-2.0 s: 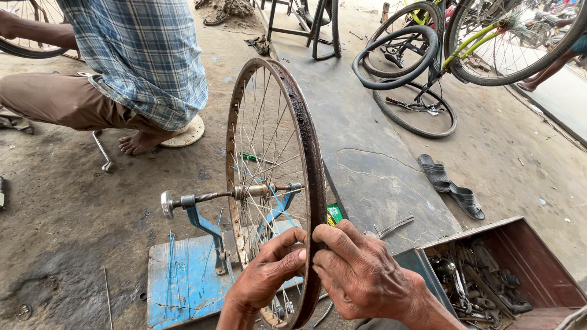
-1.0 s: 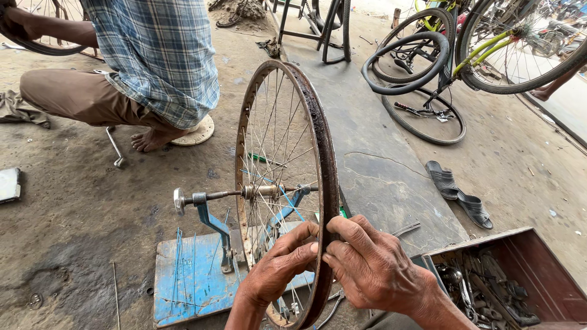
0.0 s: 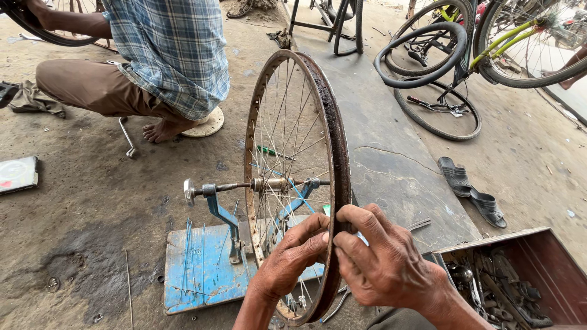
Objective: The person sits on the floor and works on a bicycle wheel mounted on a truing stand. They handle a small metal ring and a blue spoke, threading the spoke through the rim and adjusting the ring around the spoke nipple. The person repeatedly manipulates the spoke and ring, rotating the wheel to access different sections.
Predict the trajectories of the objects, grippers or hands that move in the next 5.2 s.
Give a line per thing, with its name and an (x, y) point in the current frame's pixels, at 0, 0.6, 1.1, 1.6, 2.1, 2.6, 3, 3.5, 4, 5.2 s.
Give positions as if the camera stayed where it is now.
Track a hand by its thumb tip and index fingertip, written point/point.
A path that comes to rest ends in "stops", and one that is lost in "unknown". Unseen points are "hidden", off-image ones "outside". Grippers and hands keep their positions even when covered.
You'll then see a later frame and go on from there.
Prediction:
left hand: (326, 234)/(337, 232) (327, 235)/(339, 234) (326, 236)/(338, 234) (327, 231)/(334, 223) (318, 229)/(316, 220) (317, 236)/(314, 219) (329, 244)/(331, 218) (330, 238)/(338, 227) (331, 237)/(348, 235) (330, 242)/(340, 236)

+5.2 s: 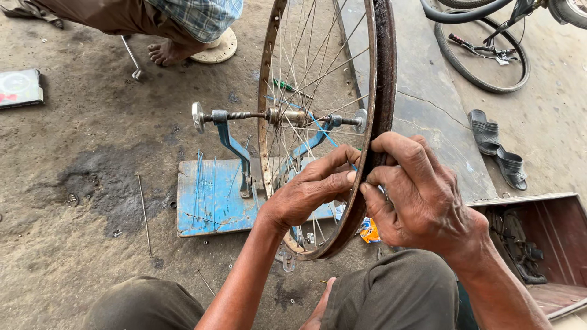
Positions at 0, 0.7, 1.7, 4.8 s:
rusty spoked bicycle wheel: (321, 117) (320, 117) (317, 198) hidden
left hand: (355, 176)/(365, 172) (356, 174)/(366, 172) (338, 176)/(362, 179) outside

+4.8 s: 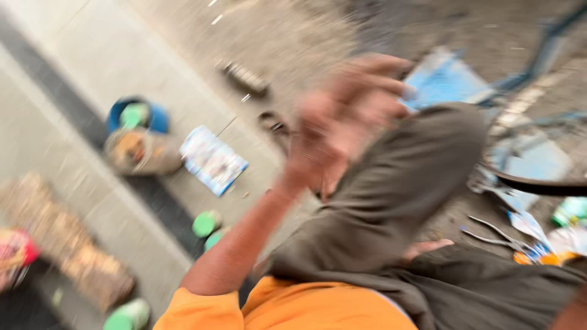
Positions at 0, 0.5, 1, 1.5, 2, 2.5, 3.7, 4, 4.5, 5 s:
small metal ring spoke wrench: hidden hidden (400, 176) outside outside outside (577, 193) (537, 211) (523, 209) (517, 189)
left hand: (368, 112)/(377, 78) (282, 202)/(276, 183) (378, 182)/(383, 167) outside (567, 240)/(567, 227) (511, 241)/(528, 225) (502, 227)/(518, 206) (504, 225)/(528, 195) (501, 220)/(535, 186) (485, 201)/(516, 162)

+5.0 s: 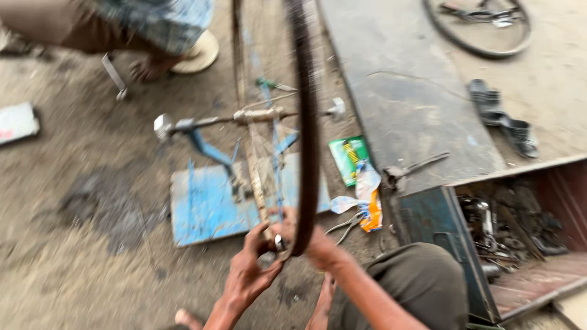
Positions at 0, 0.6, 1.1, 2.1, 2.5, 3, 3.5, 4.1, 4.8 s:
rusty spoked bicycle wheel: (273, 115) (265, 114) (267, 114) (281, 112) (287, 110) (292, 114) stops
small metal ring spoke wrench: (279, 242) hidden hidden (286, 233) (293, 231) (289, 233) (296, 230) (293, 237) (299, 237)
left hand: (280, 259)/(263, 223) (276, 254)/(263, 216) (279, 245)/(261, 210) (281, 256)/(277, 212) (288, 223)/(295, 224) (290, 218)/(291, 224) (308, 223)/(303, 225) (289, 226)/(294, 228) (301, 229)/(305, 227)
right hand: (279, 229)/(274, 219) (284, 224)/(289, 224) (270, 224)/(266, 207) (297, 225)/(286, 224) (297, 225)/(287, 227) (304, 232)/(298, 230) (310, 234)/(300, 231) (304, 232)/(295, 227) (310, 237)/(297, 233)

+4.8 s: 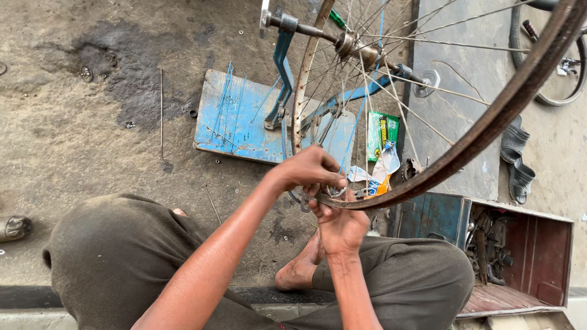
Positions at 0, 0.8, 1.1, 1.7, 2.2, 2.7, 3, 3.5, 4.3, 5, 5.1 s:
rusty spoked bicycle wheel: (408, 64) (404, 64) (403, 62) (407, 64) (398, 60) (377, 61) (368, 63) (372, 62) (370, 63) (365, 62) (365, 63)
small metal ring spoke wrench: (335, 188) (330, 192) (337, 190) (336, 193) (327, 186) (325, 183) (317, 181) stops
left hand: (342, 182)/(341, 180) (343, 183)/(340, 186) (349, 183)/(336, 180) (348, 184)/(339, 182) (335, 174)/(332, 178) (334, 172)/(333, 178) (332, 170)/(329, 174) (332, 172)/(331, 175) (334, 170)/(327, 176) (325, 168)/(329, 173) (327, 171)/(327, 173)
right hand: (348, 192)/(336, 183) (351, 188)/(337, 183) (355, 195)/(342, 185) (349, 196)/(338, 184) (342, 187)/(331, 176) (336, 180)/(326, 175) (333, 182)/(319, 170) stops

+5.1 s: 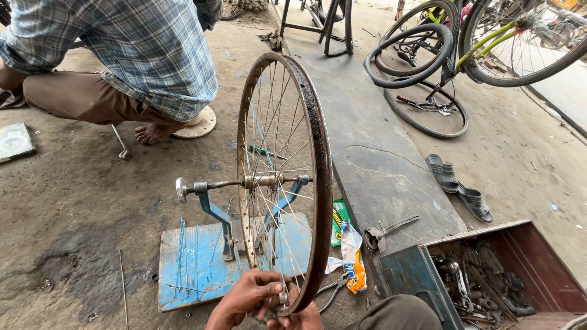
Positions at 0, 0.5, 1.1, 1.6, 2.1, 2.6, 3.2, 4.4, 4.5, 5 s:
right hand: (295, 288)/(281, 284) (298, 288)/(283, 285) (300, 291)/(285, 284) (299, 287)/(284, 282) (296, 285)/(283, 281) (290, 286)/(274, 279) (283, 274)/(273, 269) (283, 277)/(273, 272) (283, 276)/(273, 271) (278, 271)/(269, 266)

